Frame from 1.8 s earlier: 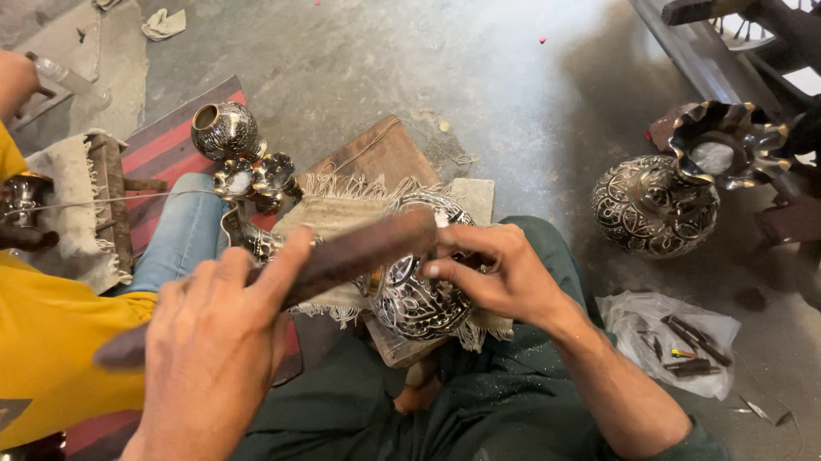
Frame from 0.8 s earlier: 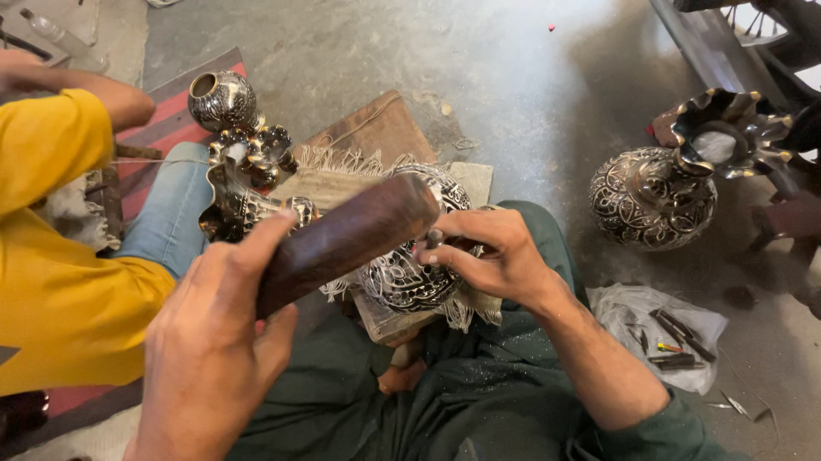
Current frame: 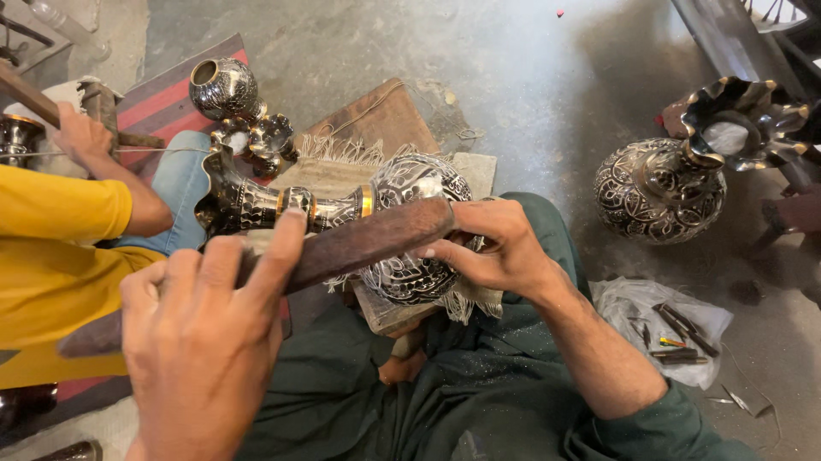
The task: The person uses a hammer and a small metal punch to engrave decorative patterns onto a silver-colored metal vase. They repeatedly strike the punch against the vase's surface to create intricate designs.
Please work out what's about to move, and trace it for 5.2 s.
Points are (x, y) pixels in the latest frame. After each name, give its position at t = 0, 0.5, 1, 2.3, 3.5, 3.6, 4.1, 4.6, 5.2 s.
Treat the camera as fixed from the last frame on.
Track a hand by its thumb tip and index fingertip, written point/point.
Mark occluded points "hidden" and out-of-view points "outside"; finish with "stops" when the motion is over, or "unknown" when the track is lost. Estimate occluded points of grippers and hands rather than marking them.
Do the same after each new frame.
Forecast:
dark wooden mallet stick: (276, 271) (318, 253) (288, 263) (294, 214) (341, 270) (277, 287) (332, 276) (303, 278) (268, 280)
left hand: (279, 290)/(293, 214) (289, 298)/(288, 211) (280, 293)/(287, 214) (273, 280)/(277, 188) (294, 303)/(306, 223) (278, 302)/(312, 222) (280, 307)/(303, 228) unknown
right hand: (428, 250)/(421, 235) (429, 252)/(421, 240) (428, 252)/(419, 241) (427, 239)/(412, 219) (437, 252)/(437, 247) (435, 257)/(432, 251) (443, 255)/(445, 256) (439, 258)/(436, 253) (435, 259)/(429, 260)

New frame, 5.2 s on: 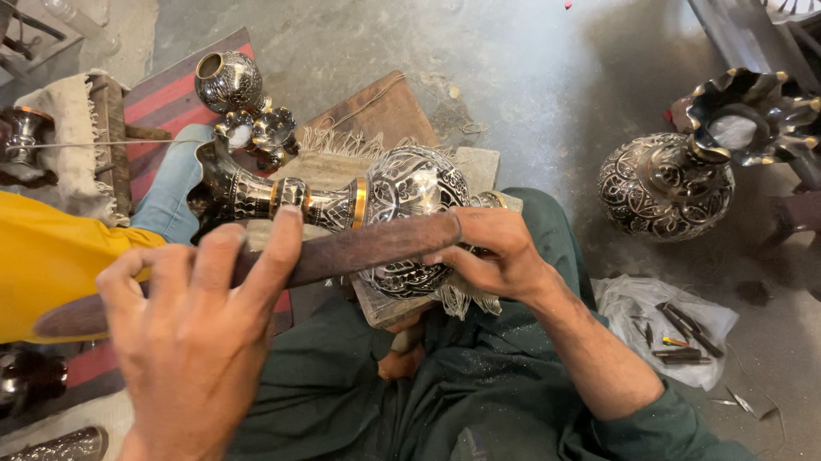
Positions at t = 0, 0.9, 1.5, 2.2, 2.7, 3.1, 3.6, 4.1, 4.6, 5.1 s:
dark wooden mallet stick: (263, 271) (318, 248) (275, 256) (321, 277) (352, 289) (326, 294) (274, 299) (272, 296) (333, 286) (280, 271)
left hand: (271, 288)/(293, 214) (269, 284)/(271, 211) (256, 279)/(278, 191) (290, 320)/(271, 248) (276, 304)/(313, 231) (274, 292)/(312, 233) (275, 294)/(300, 235) (266, 296)/(300, 232) (279, 293)/(304, 222) (274, 289)/(298, 219)
right hand: (434, 253)/(428, 255) (433, 241)/(421, 220) (433, 245)/(424, 240) (438, 255)/(435, 239) (433, 274)/(433, 246) (431, 268)/(428, 251) (440, 253)/(431, 254) (454, 251)/(442, 256) (437, 267)/(431, 255) (439, 260)/(433, 257)

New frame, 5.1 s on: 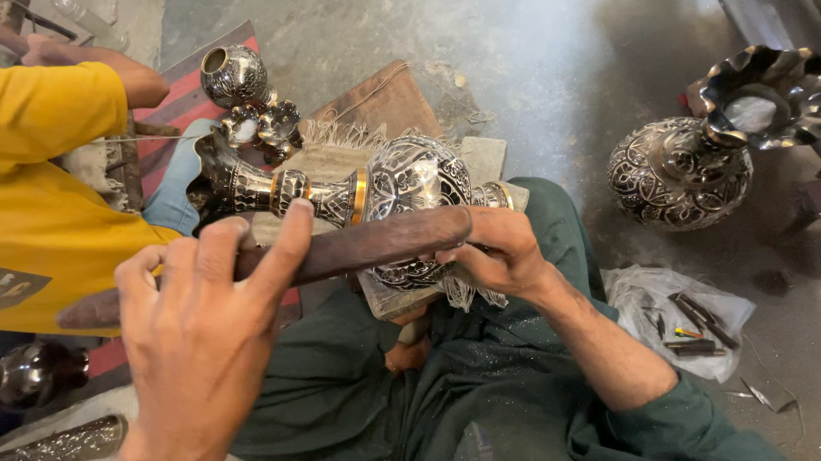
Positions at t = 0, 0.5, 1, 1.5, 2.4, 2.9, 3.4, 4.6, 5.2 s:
dark wooden mallet stick: (282, 264) (328, 241) (299, 259) (305, 306) (376, 318) stops
small metal punch: hidden (440, 237) (472, 221) (503, 206) (533, 100) (572, 202) hidden hidden (609, 219)
engraved silver vase with gold bands: (372, 202) (372, 202) (372, 202) (372, 202) (372, 202) (372, 202) (389, 214) (401, 210) (397, 209)
left hand: (278, 282)/(300, 212) (287, 290)/(273, 194) (261, 262)/(285, 191) (311, 351)/(282, 290) (281, 329)/(234, 304) unknown
right hand: (444, 252)/(438, 249) (437, 246)/(424, 240) (432, 246)/(422, 243) (496, 204)/(490, 202) (503, 117)/(524, 112) (541, 187)/(549, 214) (530, 186)/(505, 210) (539, 214)/(531, 224) (604, 224)/(598, 211)

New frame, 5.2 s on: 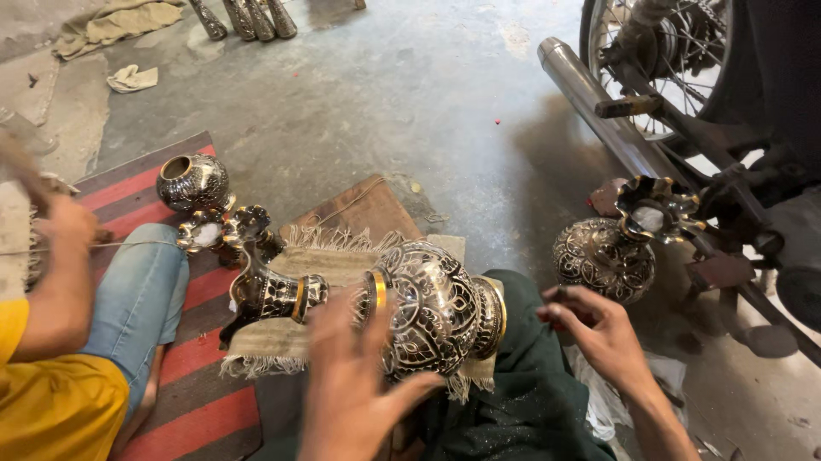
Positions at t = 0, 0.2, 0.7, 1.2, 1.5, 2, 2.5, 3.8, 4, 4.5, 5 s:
dark wooden mallet stick: (381, 422) (381, 422) (342, 431) (299, 347) (298, 320) (271, 333) (299, 315) (297, 284) (292, 276) (269, 305) (313, 300)
small metal punch: (555, 302) (529, 288) (436, 270) (415, 265) (415, 265) (414, 269) (413, 268) (414, 267) (413, 267) (413, 266) (429, 278)
left hand: (423, 378)/(373, 301) (312, 385)/(315, 400) (391, 427)/(361, 396) (310, 391)/(285, 304) (302, 352)/(297, 246) (301, 334)/(307, 231) (285, 333)/(309, 240) (291, 328)/(304, 229) (286, 325)/(303, 227) (284, 329)/(307, 225) (300, 354)/(290, 252)
right hand: (553, 307)/(545, 296) (526, 296)/(518, 283) (429, 288)/(421, 265) (413, 282)/(405, 259) (414, 283)/(406, 252) (410, 286)/(403, 254) (410, 287)/(404, 258) (415, 286)/(401, 255) (416, 284)/(401, 254) (410, 282)/(402, 262) (430, 293)/(417, 267)

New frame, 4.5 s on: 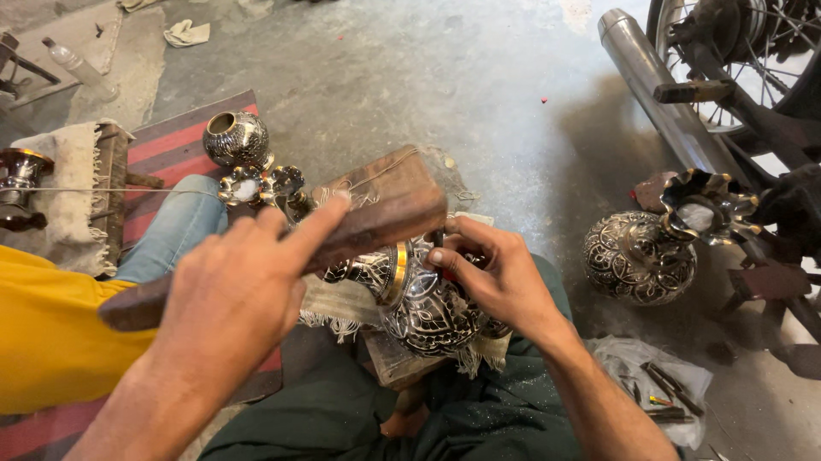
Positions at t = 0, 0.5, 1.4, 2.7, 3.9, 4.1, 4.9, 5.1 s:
dark wooden mallet stick: (289, 254) (334, 252) (304, 277) (339, 256) (332, 261) (333, 245) (344, 277) (342, 274)
small metal punch: (439, 241) (453, 254) (447, 265) (445, 261) (437, 249) (435, 250) (458, 267) (454, 268)
left hand: (308, 286)/(338, 188) (321, 312)/(319, 213) (316, 307)/(345, 210) (306, 302)/(334, 219) (316, 308)/(318, 212) (312, 306)/(316, 205) (325, 335)/(328, 235) (319, 329)/(319, 235)
right hand: (434, 256)/(428, 235) (453, 269)/(443, 242) (442, 277)/(441, 257) (443, 279)/(437, 252) (438, 263)/(427, 239) (437, 264)/(426, 240) (453, 282)/(446, 260) (449, 283)/(446, 258)

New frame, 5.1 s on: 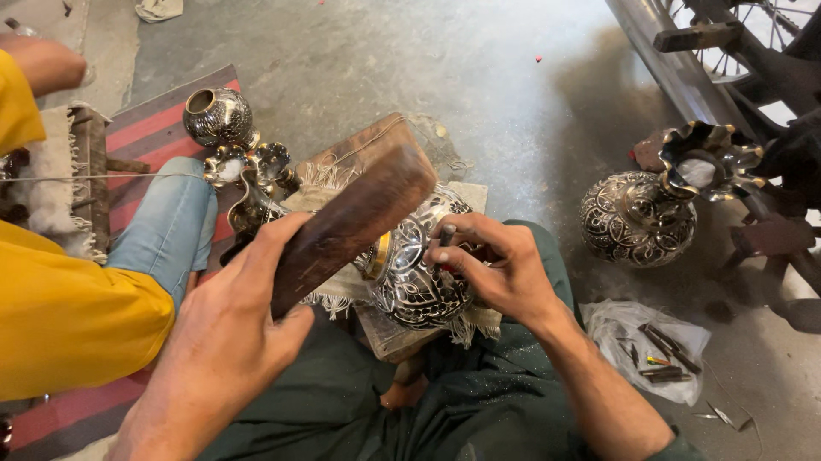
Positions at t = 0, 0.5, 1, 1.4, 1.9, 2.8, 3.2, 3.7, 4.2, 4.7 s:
dark wooden mallet stick: (327, 250) (307, 255) (291, 260) (293, 262) (315, 249) (322, 232) (327, 230) (335, 269) (312, 263) (295, 272)
left hand: (308, 307)/(300, 210) (298, 293)/(327, 197) (277, 279)/(314, 203) (283, 277)/(318, 204) (291, 280)/(315, 198) (287, 278)/(297, 186) (291, 266)/(309, 175) (311, 324)/(307, 229) (290, 303)/(309, 210) (284, 292)/(320, 216)
right hand: (440, 254)/(436, 228) (435, 259)/(436, 239) (436, 258)/(439, 243) (439, 259)/(434, 237) (444, 258)/(436, 239) (437, 251)/(428, 230) (434, 253)/(427, 234) (448, 267)/(440, 247) (438, 268)/(434, 247) (438, 271)/(436, 253)

